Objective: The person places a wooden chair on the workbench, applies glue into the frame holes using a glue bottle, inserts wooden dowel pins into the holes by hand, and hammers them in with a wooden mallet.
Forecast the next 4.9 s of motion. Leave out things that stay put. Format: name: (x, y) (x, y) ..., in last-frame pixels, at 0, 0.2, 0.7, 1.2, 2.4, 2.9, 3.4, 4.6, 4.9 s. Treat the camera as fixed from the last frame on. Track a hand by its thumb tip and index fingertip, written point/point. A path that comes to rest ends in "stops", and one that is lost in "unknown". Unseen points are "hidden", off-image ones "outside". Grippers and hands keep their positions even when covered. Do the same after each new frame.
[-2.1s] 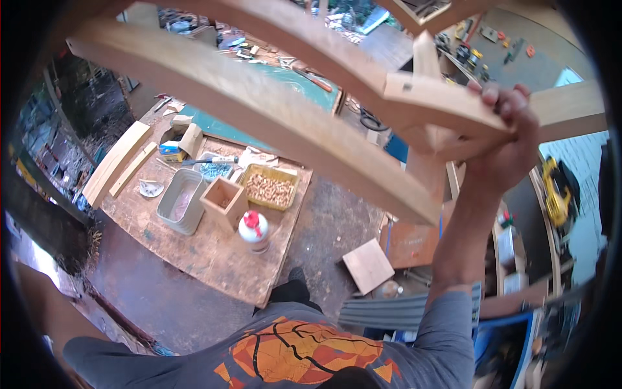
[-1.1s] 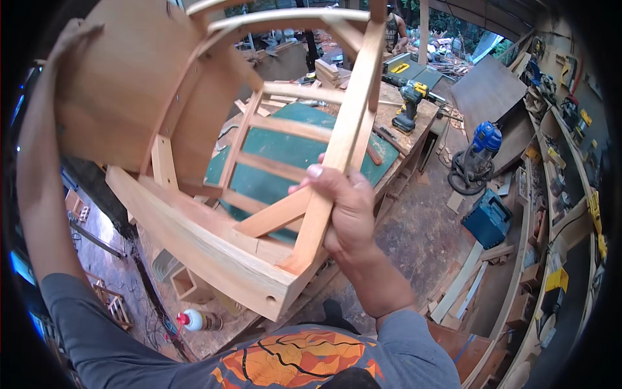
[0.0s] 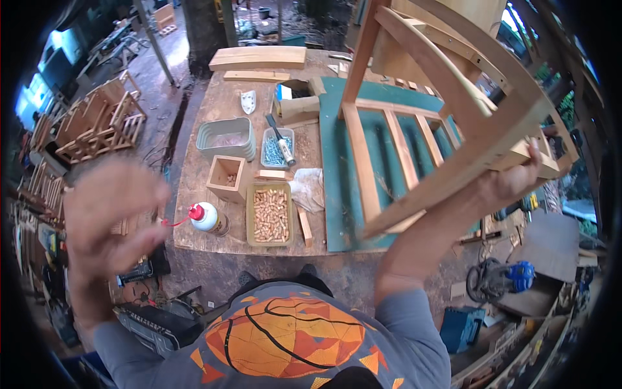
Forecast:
wooden chair frame: (447, 107) (436, 98) (427, 104) (439, 106) stops
left hand: (173, 230)/(168, 194) (175, 316)/(167, 294) (45, 277)/(58, 267) (41, 182)/(46, 175) (54, 138)/(57, 139) (67, 112)/(68, 114) (60, 121)/(62, 122) unknown
right hand: (528, 141)/(521, 126) (493, 121)/(488, 110) (483, 127)/(506, 136) (85, 103)/(84, 88) (42, 165)/(41, 165) (57, 119)/(57, 119) (79, 98)/(77, 97) (185, 313)/(196, 314) (200, 334)/(194, 329)

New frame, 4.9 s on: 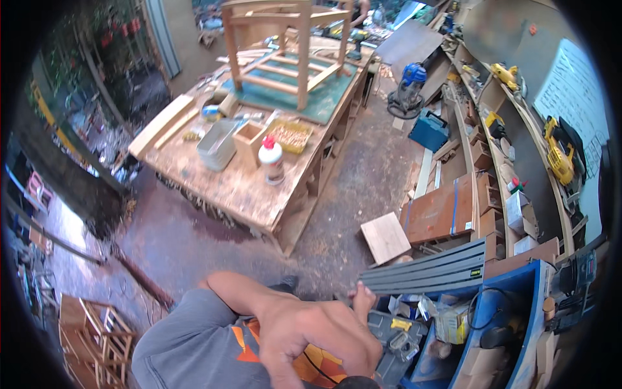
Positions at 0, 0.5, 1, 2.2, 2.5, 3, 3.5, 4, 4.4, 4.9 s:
wooden chair frame: (284, 44) (284, 44) (284, 44) (277, 51) (268, 52) (281, 43) stops
wood glue bottle with red nozzle: (271, 161) (271, 161) (271, 161) (271, 161) (271, 161) (271, 161) (271, 161) (251, 199) (352, 85) (370, 50)
left hand: outside/(349, 384) (368, 200)/(366, 196) (354, 119)/(351, 117) (292, 69)/(288, 75) (306, 87)/(294, 94) (340, 70)/(334, 68) (313, 141)/(321, 162) (245, 192)/(239, 211) (360, 85)/(333, 98) (371, 80)/(362, 77)
right hand: (360, 283)/(353, 290) (366, 256)/(371, 254) (385, 203)/(386, 202) (349, 65)/(349, 59) (353, 75)/(354, 68) (362, 59)/(360, 57) (360, 75)/(359, 73) (352, 88)/(348, 86) (365, 93)/(345, 78) (385, 47)/(368, 42)

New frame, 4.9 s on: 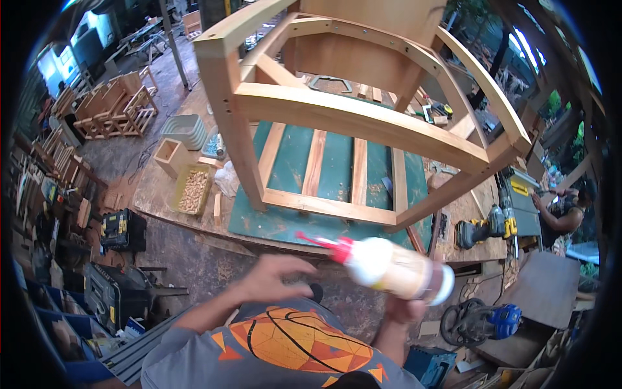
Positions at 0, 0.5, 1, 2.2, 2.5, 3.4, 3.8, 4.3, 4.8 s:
wooden chair frame: (350, 102) (348, 117) (363, 108) (362, 96) (346, 77) (338, 69) (321, 82) (310, 81) (276, 78)
wood glue bottle with red nozzle: (397, 270) (428, 243) (449, 175) (426, 245) (442, 198) hidden (128, 66) (155, 85) (128, 61)
left hand: (306, 291)/(313, 271) (204, 81)/(221, 68) (308, 118)/(306, 97) (268, 98)/(264, 100) (275, 130)/(269, 128) (302, 148)/(289, 128) (300, 151)/(286, 131) (302, 149)/(289, 129) (191, 132)/(175, 106)
right hand: (413, 307)/(434, 255) (456, 245)/(438, 218) (472, 178)/(460, 162) (447, 250)/(429, 224) (465, 200)/(453, 184) unknown

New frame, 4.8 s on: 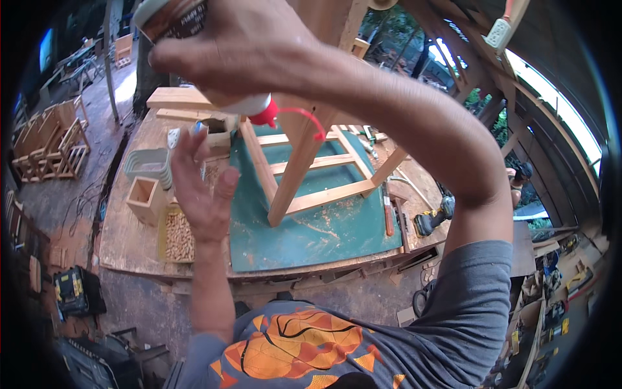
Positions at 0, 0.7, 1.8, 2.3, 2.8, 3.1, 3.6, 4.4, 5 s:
wooden chair frame: (316, 117) (316, 117) (319, 109) (320, 121) (317, 119) (317, 117) (321, 118) (325, 101) (322, 102)
wood glue bottle with red nozzle: (204, 53) (272, 23) (288, 35) (221, 70) (243, 61) (251, 59) (211, 96) (398, 31) (407, 22)
left hand: (241, 166)/(202, 133) (208, 153)/(235, 125) (308, 184)/(294, 170) (309, 184)/(294, 170) (309, 183)/(294, 171) (308, 183)/(294, 171) (308, 183)/(294, 169) (305, 186)/(288, 171) (304, 185)/(287, 170)
right hand: (164, 62)/outside (242, 35)/outside (260, 23)/(302, 0) (229, 84)/(231, 50) (221, 59)/(242, 17) (237, 68)/(262, 24) (220, 94)/(213, 63) (407, 9)/(407, 12) outside

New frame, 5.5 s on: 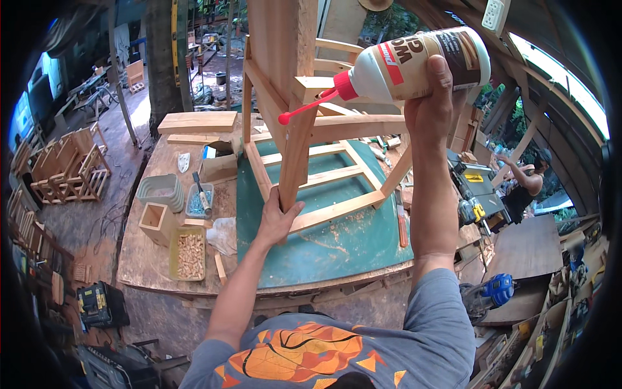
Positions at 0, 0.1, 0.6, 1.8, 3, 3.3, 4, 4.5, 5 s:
wooden chair frame: (316, 117) (314, 117) (307, 126) (314, 131) (327, 130) (327, 130) (324, 129) (323, 125) (320, 124)
wood glue bottle with red nozzle: (418, 66) (414, 66) (375, 151) (352, 227) (137, 248) stops
left hand: (303, 204)/(287, 190) (303, 204)/(288, 191) (303, 205)/(286, 192) (284, 224)/(262, 208) (151, 269)/(130, 274) (173, 295)/(158, 295) (293, 179)/(277, 158) stops
right hand: (435, 58)/(443, 44) (432, 61)/(442, 43) (394, 186)/(474, 144) (355, 276)/(390, 280) (197, 255)/(201, 253) (196, 254)/(197, 253) (318, 154)/(322, 141) (317, 141)/(316, 136) (317, 140)/(320, 142)

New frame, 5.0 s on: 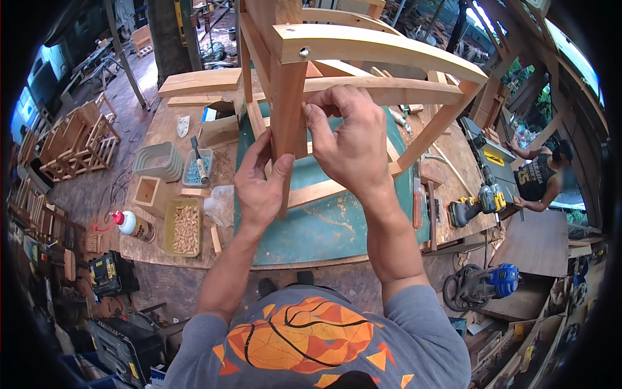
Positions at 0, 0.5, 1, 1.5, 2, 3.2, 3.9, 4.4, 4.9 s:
small wooden dowel pin: hidden hidden hidden hidden hidden (208, 197) (326, 157) (309, 58) (311, 53)
left hand: (290, 157)/(270, 130) (291, 157)/(271, 131) (289, 165)/(271, 137) (189, 230)/(188, 226) (196, 228)/(195, 223) (212, 202)/(212, 195) (302, 195)/(271, 151) (305, 169)/(283, 144) (307, 170)/(285, 144)
right hand: (314, 109)/(318, 111) (318, 104)/(323, 105) (318, 107)/(324, 105) (337, 231)/(341, 224) (342, 236)/(346, 230) (320, 229)/(324, 224) (331, 166)/(332, 155) (317, 73)/(319, 59) (318, 70)/(319, 60)

